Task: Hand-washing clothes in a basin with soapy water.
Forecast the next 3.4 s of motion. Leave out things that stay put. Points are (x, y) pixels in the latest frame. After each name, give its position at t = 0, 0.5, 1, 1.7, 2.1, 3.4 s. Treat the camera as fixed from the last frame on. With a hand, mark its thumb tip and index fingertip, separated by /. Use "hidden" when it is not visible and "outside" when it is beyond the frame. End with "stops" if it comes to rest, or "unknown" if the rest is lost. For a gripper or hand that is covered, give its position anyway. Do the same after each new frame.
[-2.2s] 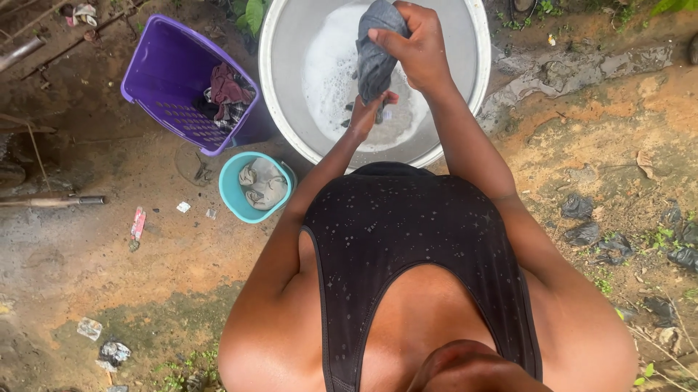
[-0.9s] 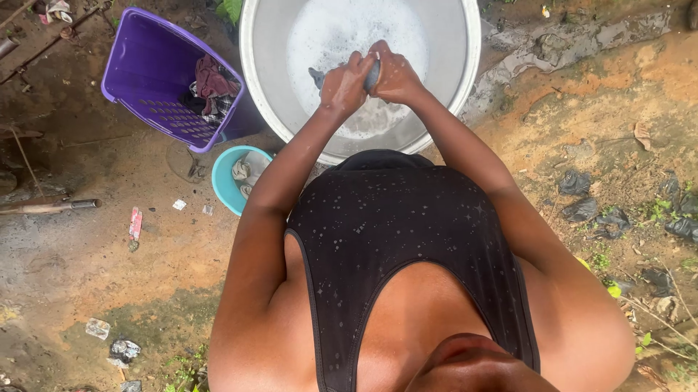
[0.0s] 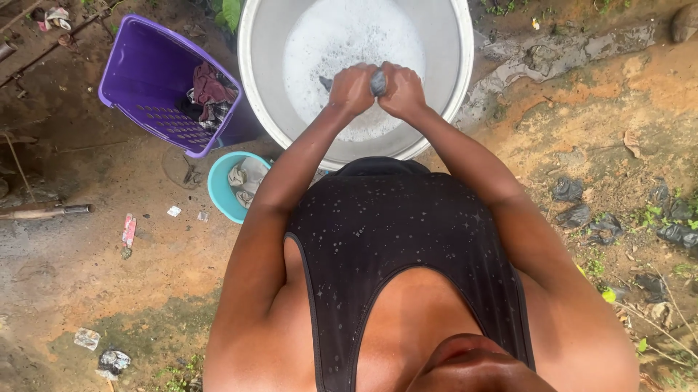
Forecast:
gray cloth: (376, 83) (377, 78) (353, 55) (401, 160) (397, 174) (284, 251)
left hand: (369, 88)/(372, 75) (371, 56)/(372, 47) (386, 42)/(381, 38) (409, 114)/(415, 111) (409, 155)/(405, 152) (283, 235)/(291, 239)
right hand: (383, 88)/(381, 75) (372, 88)/(377, 93) (403, 58)/(381, 62) (379, 104)/(370, 114) (371, 125)/(374, 146) (398, 156)/(400, 156)

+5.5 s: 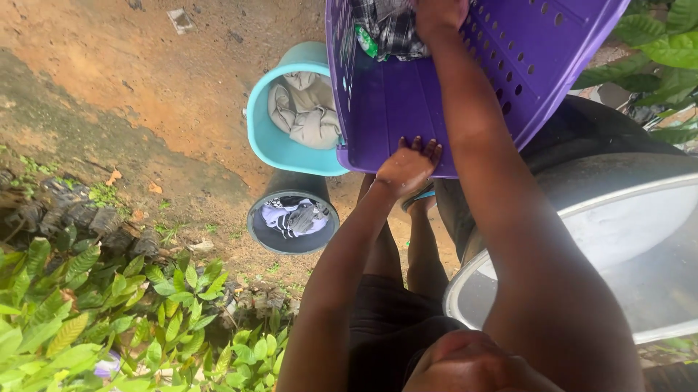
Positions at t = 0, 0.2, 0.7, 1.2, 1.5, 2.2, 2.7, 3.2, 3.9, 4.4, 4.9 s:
purple laundry basket: (458, 76) (449, 79) (463, 82) (458, 78) (453, 82) (431, 66) (466, 82) (479, 90) (499, 75) (509, 87) (507, 54)
dusty pink garment: hidden (429, 44) (433, 36) (433, 36) (433, 35) (400, 90) (404, 94) (437, 106) stops
large black garment: hidden hidden hidden (391, 41) (434, 13) (434, 13) (434, 13) (434, 13) (439, 46) outside outside
red garment: hidden hidden hidden hidden hidden hidden (435, 26) (453, 64) (479, 115) (511, 70) (511, 70)
black and white plaid garment: (390, 30) (390, 30) (393, 32) (414, 68) stops
left hand: (426, 164)/(436, 145) (425, 167)/(436, 148) (425, 171)/(435, 153) (421, 172)/(432, 153) (425, 172)/(435, 153) (350, 173)/(345, 179) (390, 172)/(381, 168) (402, 189)/(407, 172) (419, 190)/(437, 179) (401, 194)/(417, 167) (423, 192)/(428, 167)
right hand: (423, 21)/(424, 20) (419, 98)/(421, 102) (401, 12)/outside (385, 107)/(384, 105) outside (355, 191)/(354, 185) (336, 188)/(331, 187) (378, 2)/outside (440, 126)/(432, 127) (418, 29)/(423, 21) unknown

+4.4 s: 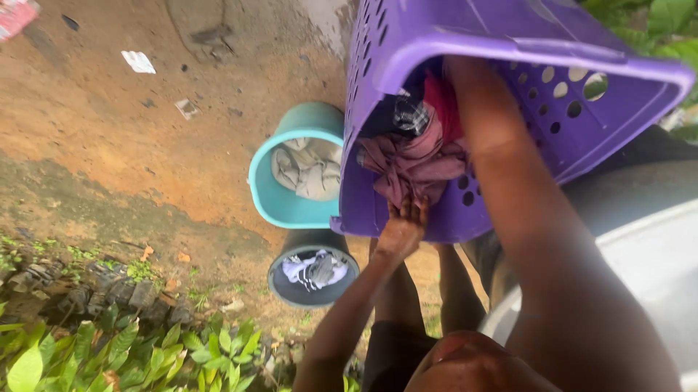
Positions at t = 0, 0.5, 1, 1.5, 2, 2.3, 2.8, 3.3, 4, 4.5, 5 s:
purple laundry basket: (491, 114) (481, 88) (450, 98) (372, 98) (398, 201) stops
black garment with white tag: hidden hidden (394, 21) (599, 382) (589, 314) (588, 298) (536, 239) (550, 293) (507, 323) outside (554, 347)
left hand: (410, 223)/(422, 194) (430, 220)/(432, 194) (413, 221)/(412, 212) (387, 178)/(388, 161) (526, 330)/(541, 308) (541, 296)/(565, 278) (484, 228)/(482, 210) (515, 319)/(507, 302) (492, 294)/(494, 285) outside outside

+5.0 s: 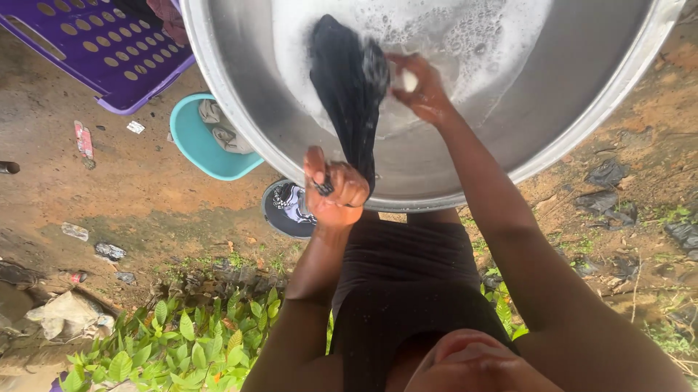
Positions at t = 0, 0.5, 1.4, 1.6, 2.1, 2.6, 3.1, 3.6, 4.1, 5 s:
black garment with white tag: (349, 93) (372, 68) (420, 39) (430, 38) (419, 73) (403, 71) (402, 84) (409, 119) (418, 57) (400, 37)
white soap bar: (409, 81) (551, 27) (445, 56) (449, 60) (440, 78) (418, 102) (400, 119) (424, 66) (503, 37) (416, 101)
left hand: (308, 175)/(312, 187) (159, 175)/(172, 172) (392, 77)/(382, 48) (391, 86)/(383, 77) (416, 98)/(428, 105) (395, 103)/(403, 99) (394, 110)/(404, 95) (402, 82)/(416, 80) (358, 36)/(382, 31) (358, 80)/(365, 66)
right hand: (392, 87)/(391, 61) (511, 26)/(542, 6) (444, 74)/(440, 64) (440, 76)/(446, 62) (430, 83)/(440, 75) (403, 106)/(413, 93) (384, 127)/(393, 112) (407, 81)/(413, 73) (476, 47)/(488, 25) (421, 111)/(413, 100)

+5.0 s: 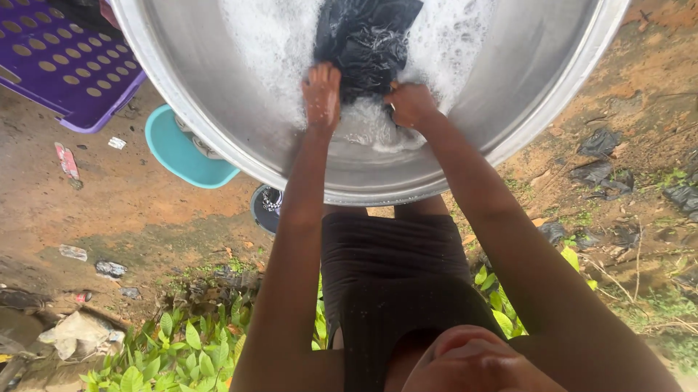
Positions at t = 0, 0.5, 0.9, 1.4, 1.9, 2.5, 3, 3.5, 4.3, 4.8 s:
black garment with white tag: (365, 44) (371, 64) (356, 45) (373, 71) (379, 103) (371, 85) (389, 57) (376, 83) (371, 89) (380, 125)
white soap bar: (390, 105) (364, 162) (370, 122) (383, 109) (374, 161) (417, 46) (394, 121) (395, 88) (362, 153) (389, 91)
left hand: (329, 90)/(333, 76) (364, 104)/(372, 92) (362, 101)/(372, 96) (367, 109)/(381, 102) (379, 102)/(389, 97) (349, 40)/(330, 23) (382, 83)/(387, 83) (376, 101)/(390, 104) (363, 110)/(379, 104) (377, 114)/(387, 105)
right hand: (396, 113)/(387, 104) (361, 161)/(359, 148) (356, 129)/(358, 110) (370, 112)/(371, 91) (368, 127)/(372, 119) (399, 62)/(399, 43) (389, 133)/(386, 112) (382, 96)/(383, 86) (354, 147)/(351, 131) (368, 100)/(375, 96)

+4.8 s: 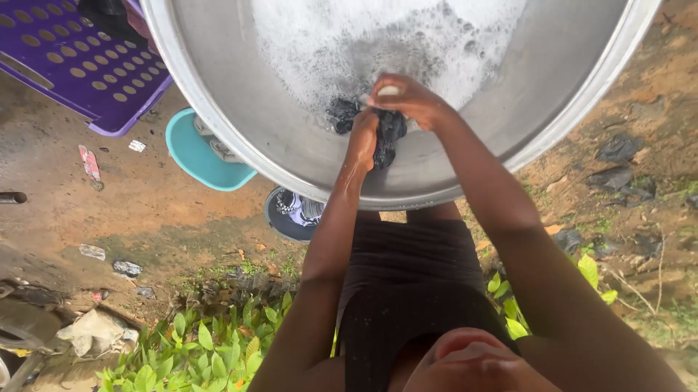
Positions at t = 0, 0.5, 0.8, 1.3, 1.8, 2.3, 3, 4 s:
black garment with white tag: (378, 125) (382, 31) (391, 24) (394, 97) (381, 91) (374, 103) (356, 91) (414, 90)
white soap bar: (388, 90) (401, 94) (408, 96) (398, 70) (390, 75) (386, 78) hidden hidden
left hand: (376, 114)/(387, 104) (354, 75)/(353, 58) (368, 89)/(372, 83) (375, 103)/(390, 98) (381, 101)/(391, 105) (364, 89)/(375, 84) (356, 85)/(364, 76) (350, 70)/(365, 14)

